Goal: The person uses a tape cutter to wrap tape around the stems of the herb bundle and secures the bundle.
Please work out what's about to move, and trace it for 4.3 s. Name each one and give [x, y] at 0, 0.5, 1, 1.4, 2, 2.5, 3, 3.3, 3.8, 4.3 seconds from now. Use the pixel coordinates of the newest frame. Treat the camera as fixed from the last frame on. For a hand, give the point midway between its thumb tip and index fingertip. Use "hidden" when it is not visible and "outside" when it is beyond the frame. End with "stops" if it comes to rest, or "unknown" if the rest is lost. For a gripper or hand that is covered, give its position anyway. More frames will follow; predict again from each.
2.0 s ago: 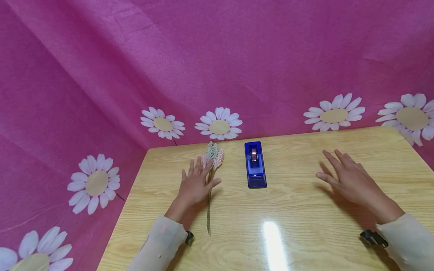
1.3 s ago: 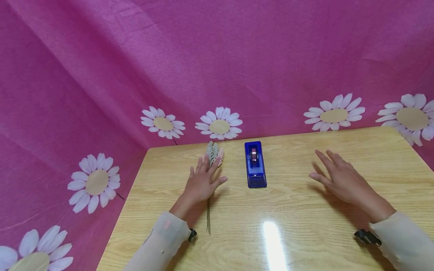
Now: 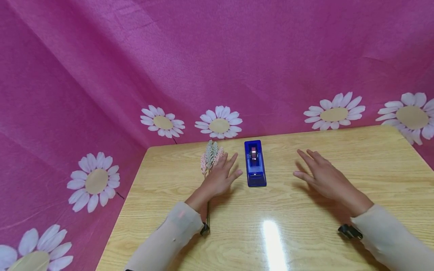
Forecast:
left hand: [241, 160] [246, 158] [248, 155] [249, 154] stops
right hand: [294, 160] [287, 161] [279, 161] [272, 161] [261, 164] [258, 167] [255, 170] stops

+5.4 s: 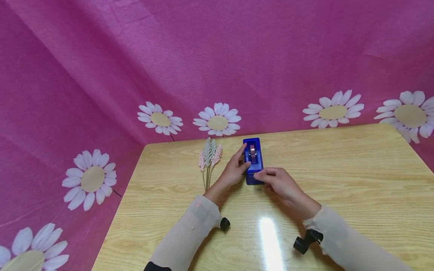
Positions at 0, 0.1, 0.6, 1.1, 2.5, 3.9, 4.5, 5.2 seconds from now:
strip of clear tape: [254, 166] [254, 168] [255, 172] [255, 176] [255, 189] [256, 195] [256, 192] [256, 192]
right hand: [255, 175] [256, 176] [257, 182] [258, 188] [258, 205] [257, 217] [258, 208] [260, 172]

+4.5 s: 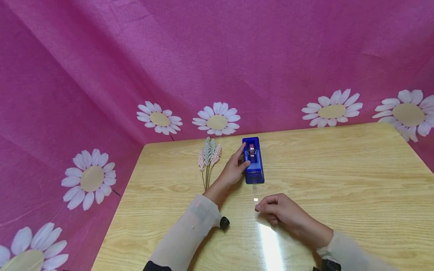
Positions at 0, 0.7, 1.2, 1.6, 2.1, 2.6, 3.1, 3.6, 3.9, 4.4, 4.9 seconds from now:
left hand: [249, 150] [249, 150] [249, 150] [249, 150] [249, 150] [249, 150] [244, 153] [230, 164] [219, 170] [210, 178] [211, 182]
right hand: [257, 207] [259, 171] [257, 158] [257, 151] [257, 150] unknown

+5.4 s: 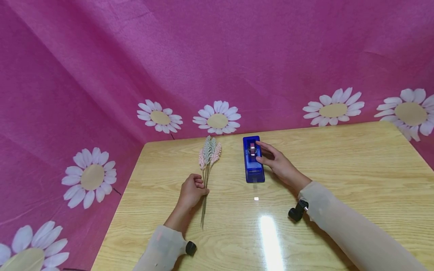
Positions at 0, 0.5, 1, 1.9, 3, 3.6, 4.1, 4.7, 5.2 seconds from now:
bundle of pink and green herb sprigs: [208, 163] [209, 162] [212, 162] [211, 159] [222, 152] [235, 162] [252, 210] [266, 200] [275, 188]
strip of clear tape: [256, 190] [256, 190] [256, 190] [256, 190] [256, 190] [255, 185] [254, 174] [254, 176] [255, 181]
left hand: [209, 183] [208, 178] [210, 180] [208, 175] [214, 175] [219, 182] [221, 202] [237, 192] [246, 187]
right hand: [258, 149] [258, 149] [258, 149] [259, 149] [262, 179] [253, 189] [254, 176] [255, 177] [256, 188]

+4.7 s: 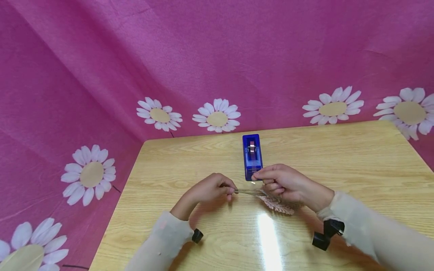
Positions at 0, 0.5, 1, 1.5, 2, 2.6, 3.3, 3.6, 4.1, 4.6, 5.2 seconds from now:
bundle of pink and green herb sprigs: [266, 198] [275, 186] [285, 184] [287, 177] [287, 173] [284, 172] [285, 177] [286, 178] [288, 176] [288, 176] [286, 173]
left hand: [237, 190] [246, 185] [252, 185] [253, 183] [252, 183] [251, 184] [252, 184] [251, 184] [254, 181] stops
right hand: [255, 175] [256, 186] [256, 192] [257, 188] [256, 175] [260, 168] [257, 150] stops

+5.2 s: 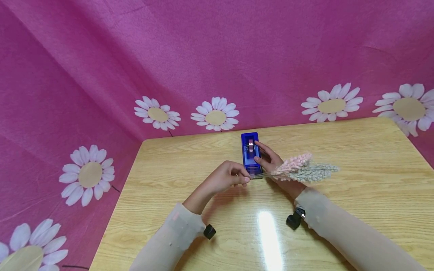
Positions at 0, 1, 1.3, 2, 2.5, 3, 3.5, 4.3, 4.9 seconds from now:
bundle of pink and green herb sprigs: [284, 172] [281, 170] [282, 172] [280, 170] [279, 166] [278, 171] [277, 163] [278, 166] [278, 167]

